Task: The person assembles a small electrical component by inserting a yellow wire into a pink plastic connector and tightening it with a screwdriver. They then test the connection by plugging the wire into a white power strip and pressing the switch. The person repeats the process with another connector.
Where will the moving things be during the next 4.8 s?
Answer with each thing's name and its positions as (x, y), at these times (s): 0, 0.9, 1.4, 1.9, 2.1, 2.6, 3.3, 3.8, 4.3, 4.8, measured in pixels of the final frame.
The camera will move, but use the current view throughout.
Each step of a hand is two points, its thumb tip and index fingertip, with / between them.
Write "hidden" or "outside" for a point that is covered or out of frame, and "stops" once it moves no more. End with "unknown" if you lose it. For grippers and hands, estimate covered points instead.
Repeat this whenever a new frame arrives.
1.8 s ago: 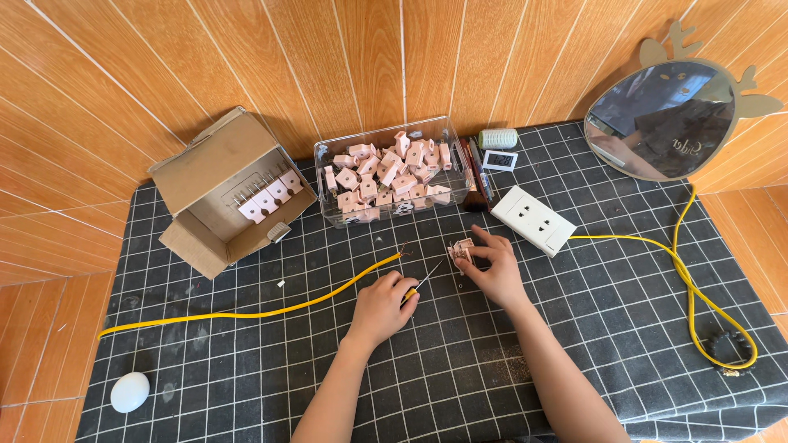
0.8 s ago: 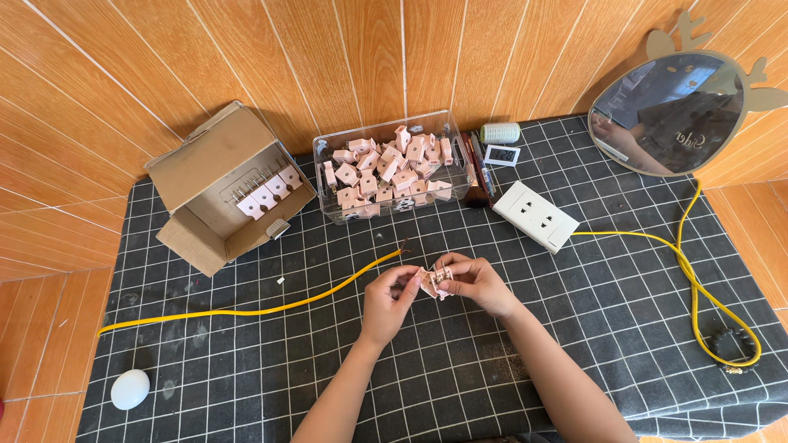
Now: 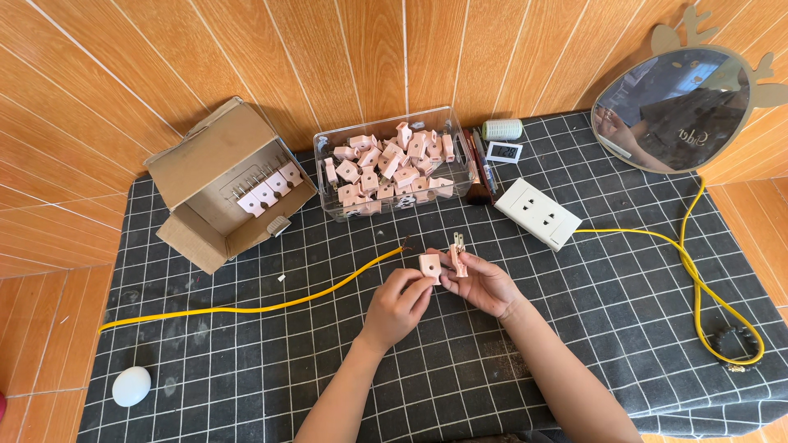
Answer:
yellow-handled screwdriver: hidden (406, 297) (411, 292) (408, 293) (413, 293) (416, 291) (424, 275) stops
pink two-prong plug: (443, 263) (442, 276) (437, 276) (432, 272) (430, 275) (430, 273) (412, 284) (421, 287) stops
left hand: (426, 286)/(433, 282) (428, 288)/(425, 284) (434, 295)/(426, 273) (431, 291)/(419, 277) (434, 292)/(428, 278) (433, 291)/(431, 278) (410, 277)/(406, 291) (421, 280)/(414, 293) (419, 275)/(416, 287) (419, 273)/(419, 288)
right hand: (460, 252)/(445, 252) (448, 262)/(437, 262) (439, 267)/(432, 265) (439, 265)/(432, 263) (440, 259)/(424, 265) (429, 284)/(420, 267) (454, 263)/(449, 251) (454, 264)/(453, 258) (427, 287)/(430, 282) (423, 290)/(426, 281)

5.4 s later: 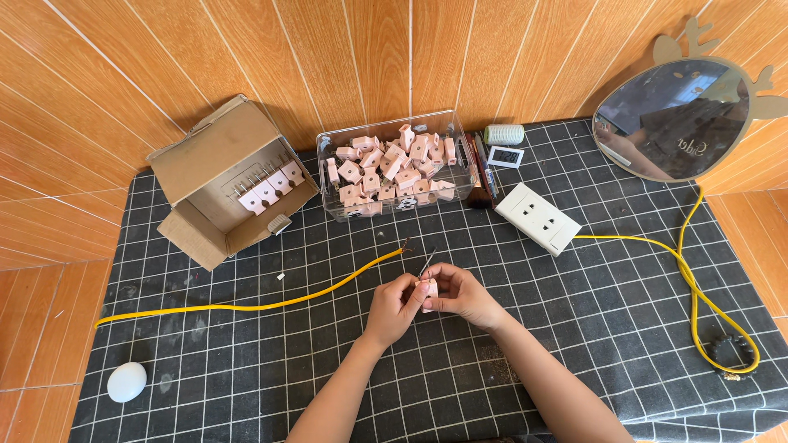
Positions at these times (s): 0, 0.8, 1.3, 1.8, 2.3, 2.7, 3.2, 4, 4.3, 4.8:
pink two-prong plug: (427, 292) (420, 290) (423, 292) (429, 302) (422, 294) (420, 291) (425, 285) (477, 238) (471, 240) (467, 244)
left hand: (425, 282)/(422, 297) (416, 276)/(416, 292) (420, 279)/(418, 293) (428, 285)/(425, 302) (415, 278)/(417, 297) (415, 276)/(412, 293) (417, 278)/(412, 293) (417, 280)/(408, 274) (417, 283)/(414, 274) (416, 286)/(415, 279)
right hand: (419, 306)/(420, 282) (462, 294)/(464, 281) (464, 281)/(464, 277) (428, 291)/(427, 296) (430, 283)/(423, 291) (427, 297)/(417, 287) (424, 293)/(419, 282) (473, 244)/(474, 238) (467, 248)/(470, 240) (462, 253)/(466, 245)

